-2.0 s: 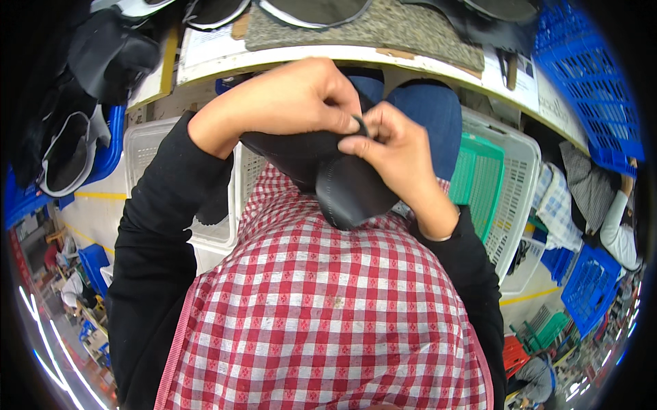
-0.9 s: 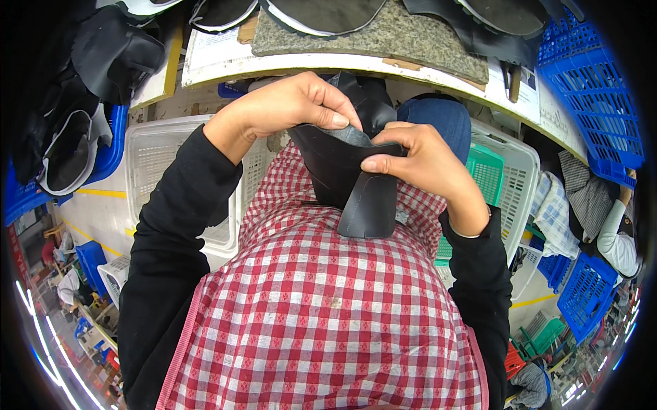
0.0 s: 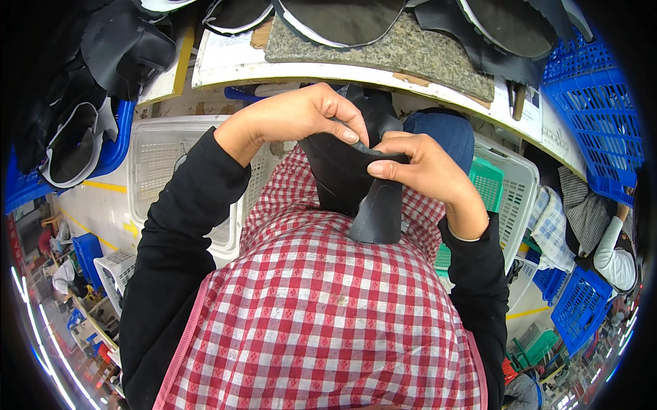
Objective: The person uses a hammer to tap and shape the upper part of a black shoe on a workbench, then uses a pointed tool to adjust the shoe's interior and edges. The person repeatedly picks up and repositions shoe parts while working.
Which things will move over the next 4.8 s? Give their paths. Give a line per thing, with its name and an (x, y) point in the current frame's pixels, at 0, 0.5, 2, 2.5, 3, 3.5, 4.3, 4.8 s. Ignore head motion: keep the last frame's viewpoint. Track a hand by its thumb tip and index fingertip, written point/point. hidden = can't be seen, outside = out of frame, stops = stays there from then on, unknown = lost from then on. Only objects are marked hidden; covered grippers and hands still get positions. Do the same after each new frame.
black leather shoe upper: (357, 169) (358, 172) (358, 176) (362, 181) (369, 178) (378, 180) (375, 170) (366, 173)
left hand: (353, 145)/(363, 144) (355, 145)/(353, 143) (349, 158)/(341, 142) (370, 146)/(361, 141) (361, 152)/(359, 145) (366, 162)/(368, 153) (371, 150)/(368, 129) (361, 133)/(355, 132)
right hand: (366, 171)/(371, 165) (364, 168)/(370, 162) (364, 161)/(368, 147) (374, 166)/(385, 158) (389, 167)/(392, 166) (400, 173)/(398, 172) (428, 123)/(429, 128) (379, 156)/(390, 150)

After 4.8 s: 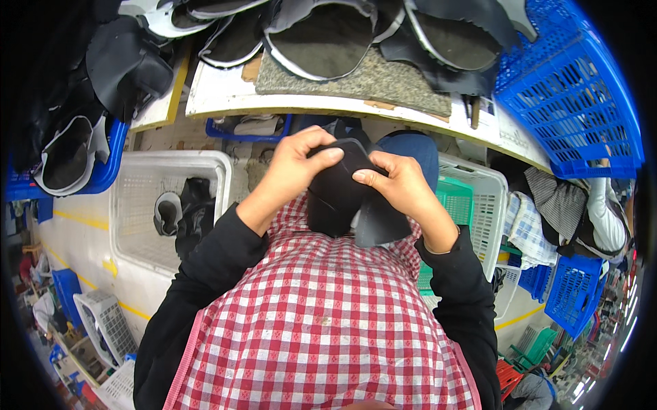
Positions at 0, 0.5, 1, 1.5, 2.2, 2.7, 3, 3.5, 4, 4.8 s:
black leather shoe upper: (347, 189) (260, 159) (386, 185) (351, 196) (381, 176) (411, 169) (403, 163) (405, 168) (385, 160) (353, 160)
left hand: (340, 152)/(335, 153) (280, 38)/(272, 76) (307, 149)/(333, 120) (381, 212)/(398, 193) (315, 116)/(330, 113) (312, 141)/(304, 108) (359, 170)/(375, 136) (364, 159)/(381, 145) (333, 109)/(334, 93) (351, 189)/(355, 174)
right hand: (357, 172)/(366, 168) (387, 179)/(392, 125) (454, 207)/(458, 189) (416, 217)/(419, 201) (427, 196)/(433, 187) (428, 169)/(426, 149) (410, 165)/(413, 138) (412, 164)/(413, 137) (423, 188)/(433, 160) (413, 206)/(428, 194)

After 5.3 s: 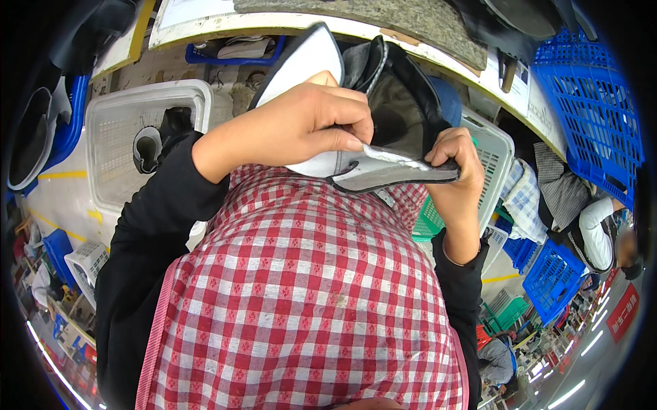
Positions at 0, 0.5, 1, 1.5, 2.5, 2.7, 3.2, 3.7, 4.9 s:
black leather shoe upper: (372, 115) (389, 116) (370, 130) (397, 109) (384, 132) (369, 122) (366, 133) (377, 125) (370, 130)
left hand: (356, 155)/(362, 142) (355, 159)/(365, 159) (330, 179)/(356, 162) (363, 148)/(414, 118) (331, 137)/(353, 122) (333, 166)/(358, 156) (389, 118)/(386, 112) (395, 98)/(392, 101) (389, 125)/(385, 119)
right hand: (423, 162)/(440, 161) (426, 210)/(435, 179) (395, 173)/(412, 163) (383, 161)/(393, 153) (369, 134)/(356, 118) (382, 132)/(374, 126) (393, 150)/(393, 138) stops

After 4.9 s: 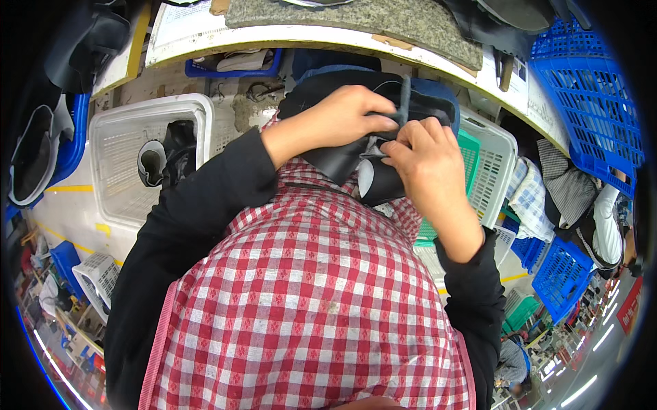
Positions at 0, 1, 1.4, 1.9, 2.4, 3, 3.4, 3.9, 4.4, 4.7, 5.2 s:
left hand: (387, 132)/(383, 127) (365, 121)/(372, 115) (364, 123)/(369, 117) (363, 125)/(370, 119) (371, 135)/(373, 130) (345, 149)/(359, 135) (371, 154)/(379, 145) (371, 150)/(379, 139) (373, 154)/(389, 137) (369, 157)/(388, 140) (385, 144)/(383, 138)
right hand: (392, 160)/(389, 149) (392, 155)/(402, 137) (390, 145)/(404, 123) (390, 144)/(402, 121) (389, 139)/(408, 116) (403, 158)/(425, 129) (399, 158)/(417, 130) (396, 155)/(417, 128) (409, 146)/(422, 142) (409, 144)/(420, 135) (404, 143)/(417, 145)

